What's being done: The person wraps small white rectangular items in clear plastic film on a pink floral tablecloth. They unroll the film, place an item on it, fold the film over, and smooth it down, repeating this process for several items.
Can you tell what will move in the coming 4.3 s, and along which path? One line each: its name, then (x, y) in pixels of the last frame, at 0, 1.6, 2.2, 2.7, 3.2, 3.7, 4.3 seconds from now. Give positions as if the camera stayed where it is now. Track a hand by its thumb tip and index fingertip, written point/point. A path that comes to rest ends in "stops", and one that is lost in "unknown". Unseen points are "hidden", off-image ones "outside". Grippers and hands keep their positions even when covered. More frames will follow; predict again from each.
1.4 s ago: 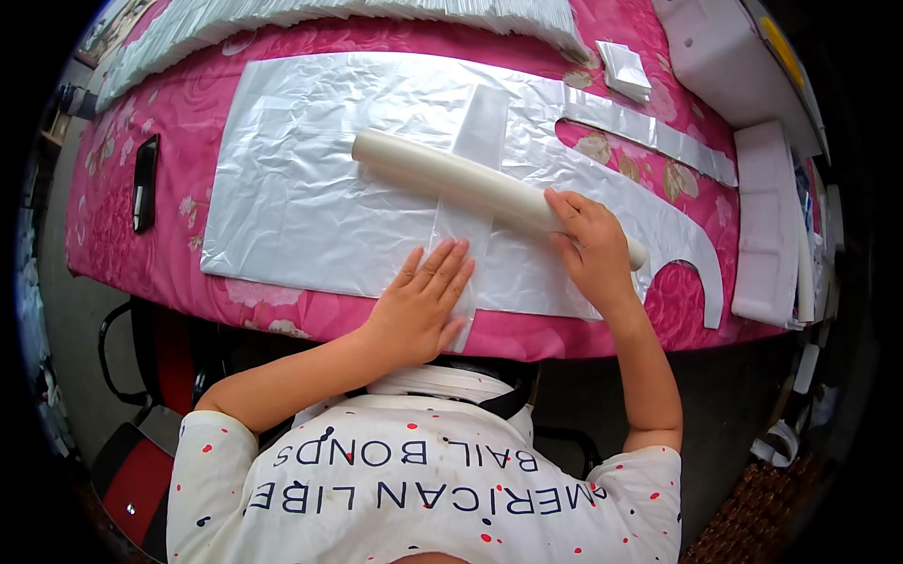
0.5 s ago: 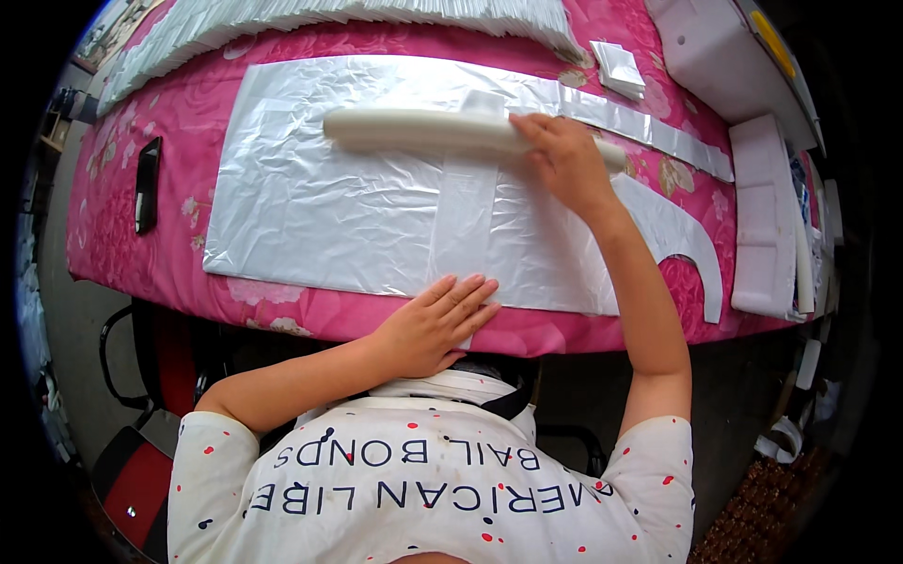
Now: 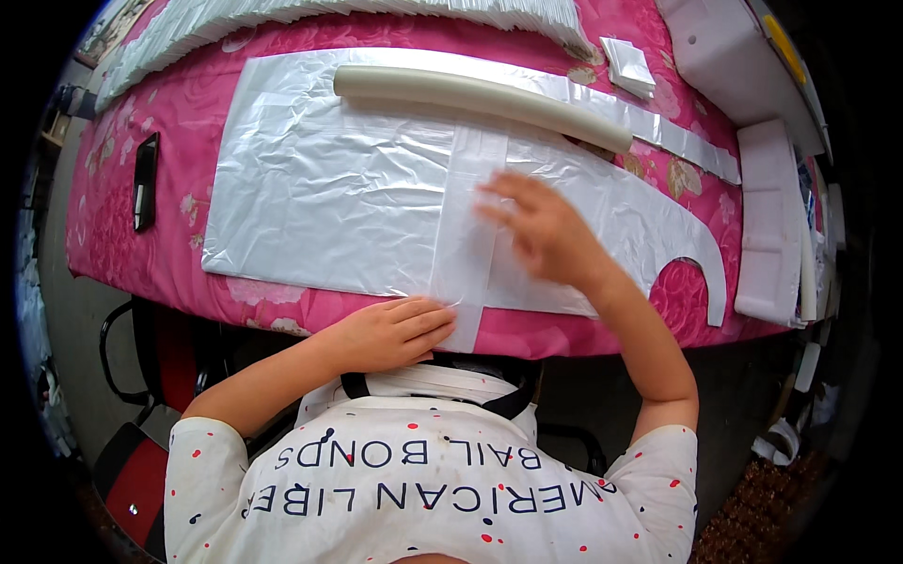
white plastic film apron: (467, 226) (481, 175) (484, 175) (474, 233) (472, 199) (489, 196) (479, 197)
left hand: (427, 355)/(449, 325) (473, 261)/(474, 199) (453, 222)/(476, 185) (432, 283)/(468, 245) (448, 208)/(426, 159) (507, 249)/(484, 164) (468, 234)/(437, 152)
right hand: (522, 229)/(477, 206) (490, 207)/(498, 224) (514, 204)/(485, 178) (498, 264)/(484, 250) (492, 203)/(502, 226) (490, 198)/(504, 220) (504, 217)/(514, 194)

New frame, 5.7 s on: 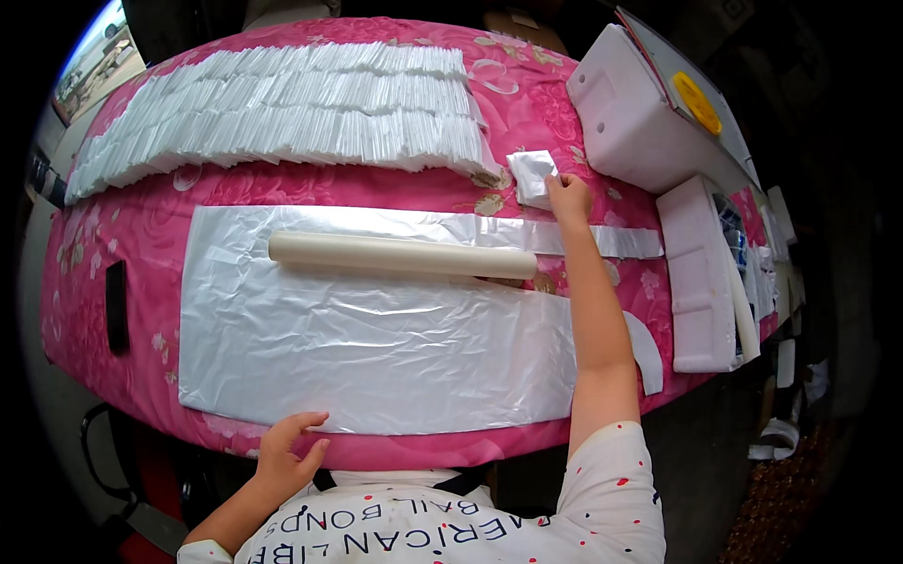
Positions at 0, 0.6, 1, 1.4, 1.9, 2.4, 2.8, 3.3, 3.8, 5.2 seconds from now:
cream plastic tube: (402, 255) (401, 281) (427, 359) (452, 363) stops
white plastic film apron: (402, 321) (402, 321) (402, 321) (402, 321) (411, 330) (378, 319) (372, 318) (371, 322) (374, 313) (376, 314)
left hand: (324, 443)/(322, 418) (356, 421)/(359, 380) (442, 402)/(432, 332) (467, 402)/(469, 344) (470, 401)/(475, 343) (409, 384)/(409, 366) (394, 399)/(395, 394) (412, 391)/(401, 393) (397, 385)/(397, 391) (427, 362)/(428, 316)
right hand: (548, 175)/(558, 176) (458, 323)/(467, 290) (488, 377)/(487, 344) (637, 343)/(643, 329) (613, 350)/(620, 350) (407, 454)/(400, 414) (410, 440)/(416, 413) (517, 393)/(518, 387) (586, 409)/(584, 404) (439, 377)/(467, 386)

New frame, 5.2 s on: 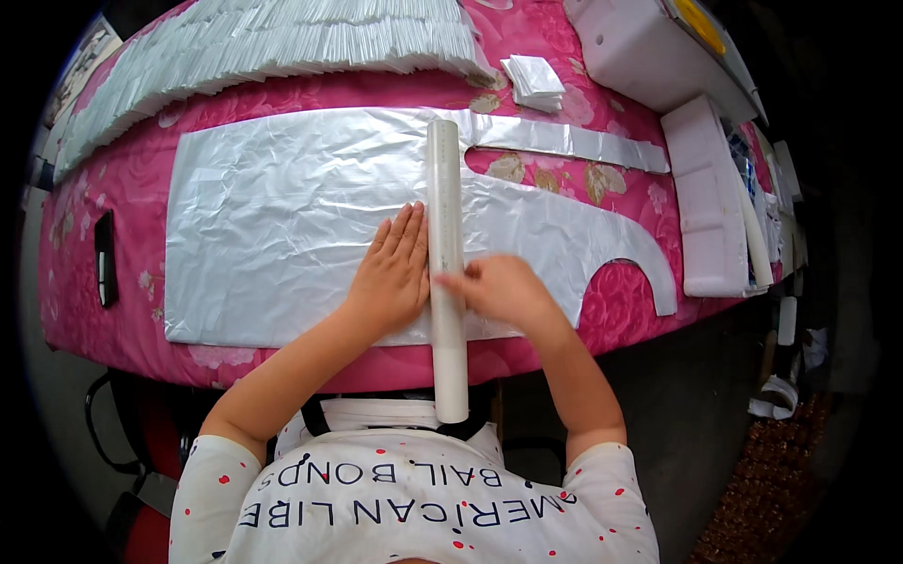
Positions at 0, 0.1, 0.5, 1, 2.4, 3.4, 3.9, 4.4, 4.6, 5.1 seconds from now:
cream plastic tube: (447, 265) (447, 265) (447, 265) (447, 265) (438, 268) (207, 266) (202, 280) (245, 244) (257, 231) (266, 234)
white plastic film apron: (370, 226) (370, 224) (373, 217) (364, 220) (382, 235) (241, 219) (246, 201) (301, 172) (311, 170) (313, 173)
left hand: (423, 267)/(424, 218) (424, 267)/(424, 218) (422, 266)/(423, 218) (424, 268)/(422, 218) (399, 123)/(412, 134) (225, 366)/(180, 330) (211, 393)/(253, 340) (300, 385)/(303, 347) (305, 368)/(296, 344) (309, 366)/(302, 339)
right hand: (436, 280)/(468, 295) (433, 214)/(463, 247) (507, 114)/(491, 115) (644, 84)/(624, 58) (448, 308)/(436, 262) (196, 281)/(173, 250) (175, 240)/(187, 205) (220, 275)/(229, 222) (256, 293)/(270, 255) (282, 329)/(299, 304)

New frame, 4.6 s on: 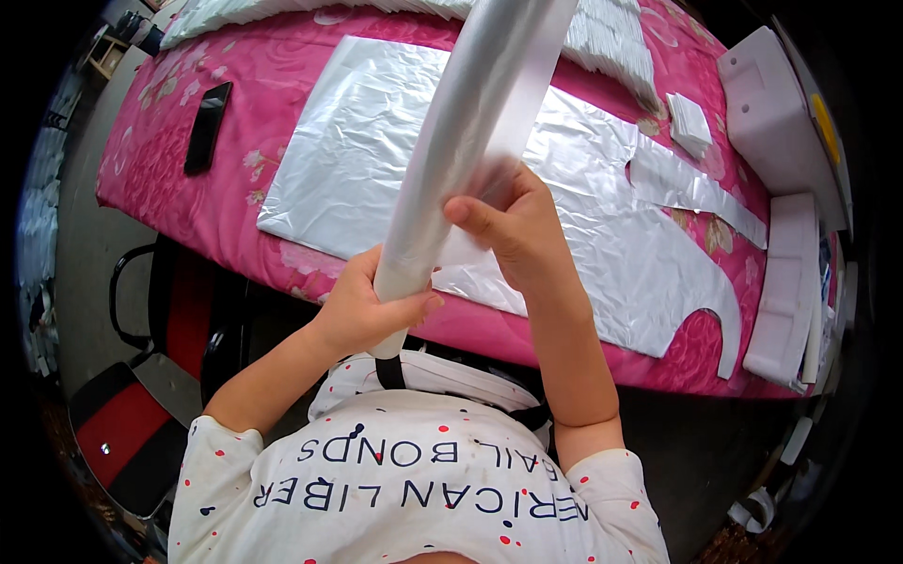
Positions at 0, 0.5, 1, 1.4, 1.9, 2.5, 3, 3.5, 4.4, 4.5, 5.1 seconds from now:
cream plastic tube: (451, 148) (453, 157) (518, 191) (438, 245) (413, 276) (413, 291) (409, 343) (499, 233) (521, 234) (585, 209) (523, 239)
white plastic film apron: (473, 120) (474, 124) (543, 157) (469, 207) (448, 240) (464, 240) (586, 198) (514, 197) (513, 187) (506, 206) (507, 213)
left hand: (437, 304)/(430, 278) (440, 304)/(436, 274) (436, 285)/(476, 295) (411, 290)/(416, 307) (372, 336)/(388, 345) (367, 323)/(385, 346) (342, 375)/(355, 348) (469, 291)/(484, 266) (469, 367)/(499, 296) (469, 367)/(502, 298) (466, 361)/(511, 312)
right hand: (444, 206)/(456, 178) (442, 255)/(462, 238) (440, 288)/(446, 268) (463, 291)/(477, 268) (523, 150)/(523, 156) (566, 150)/(565, 156) (669, 149)/(667, 150) (580, 114)/(576, 117) (536, 257)/(536, 212) (592, 232)/(602, 192) (543, 255)/(529, 223)

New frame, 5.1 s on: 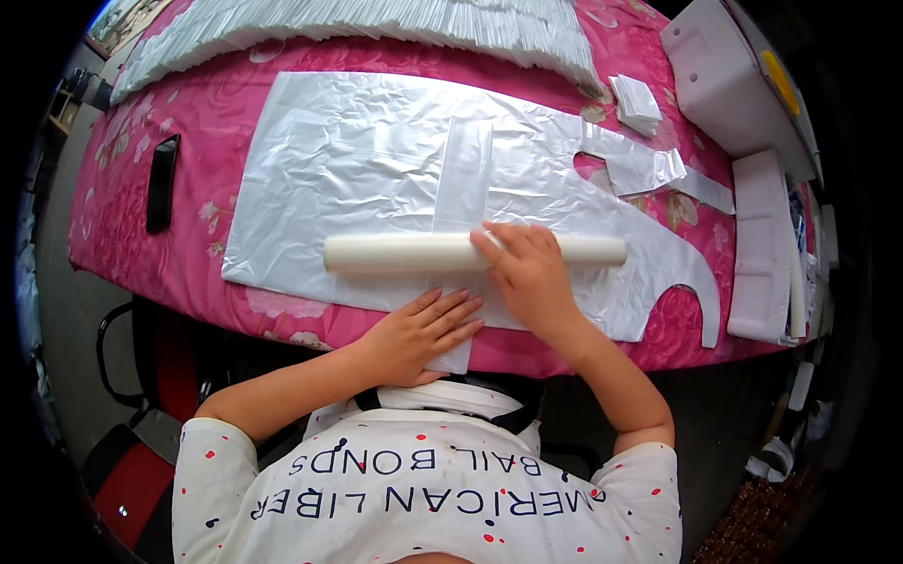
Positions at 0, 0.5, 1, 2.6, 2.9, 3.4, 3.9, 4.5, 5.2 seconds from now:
cream plastic tube: (476, 251) (497, 123) (495, 135) stops
white plastic film apron: (459, 226) (456, 242) (456, 253) (464, 202) (455, 250) (454, 220) (466, 225) (476, 232) (373, 358)
left hand: (444, 375)/(478, 322) (418, 371)/(463, 343) (420, 341)/(453, 307) (435, 247)/(454, 219) (425, 299)/(453, 270) (438, 234)/(413, 182) (452, 243)/(455, 183) unknown
right hand: (499, 262)/(479, 233) (511, 144)/(499, 109) (478, 300)/(457, 275) (494, 236)/(469, 210) (487, 276)/(464, 264) (475, 226)/(483, 242) (474, 221)/(486, 240) (489, 247)/(507, 247) (420, 358)/(408, 308)

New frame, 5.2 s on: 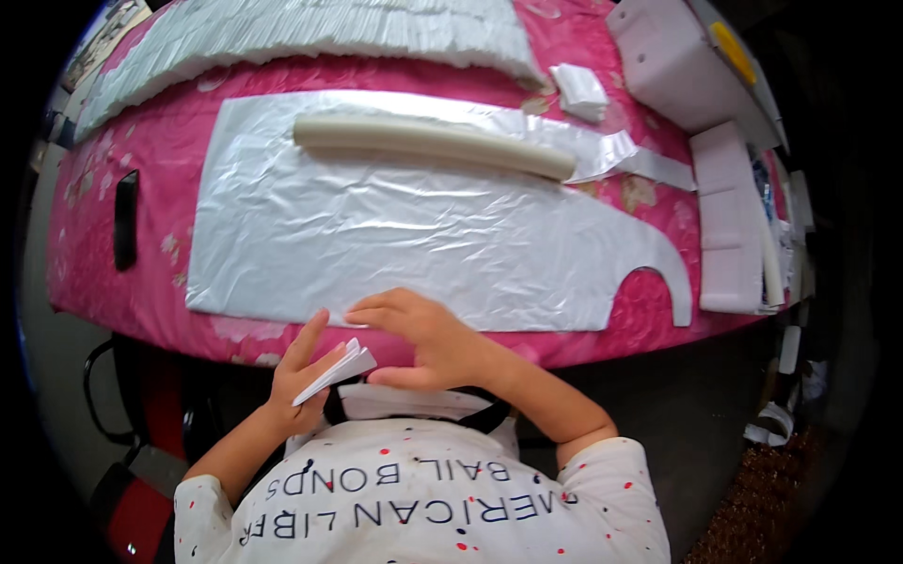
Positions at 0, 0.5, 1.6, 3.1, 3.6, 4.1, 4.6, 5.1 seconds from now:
cream plastic tube: (436, 141) (436, 141) (435, 176) (414, 251) (414, 251) (425, 260) (528, 234) (511, 246)
white plastic film apron: (336, 372) (583, 76) (574, 90) stops
white plastic film apron: (409, 219) (409, 219) (409, 219) (452, 222) (449, 218) (431, 212) stops
left hand: (329, 381)/(345, 345) (350, 349)/(340, 284) (389, 341)/(392, 277) (508, 179)/(495, 177) (419, 138)/(407, 140) (275, 163)/(268, 167) (258, 200)/(252, 204) (244, 222)/(234, 224)
right hand: (377, 368)/(360, 321) (590, 100)/(598, 87) (497, 217)/(496, 177) (548, 154)/(557, 157) (666, 183)/(678, 175) (444, 318)/(458, 255) (512, 298)/(549, 261) (572, 266)/(593, 238)

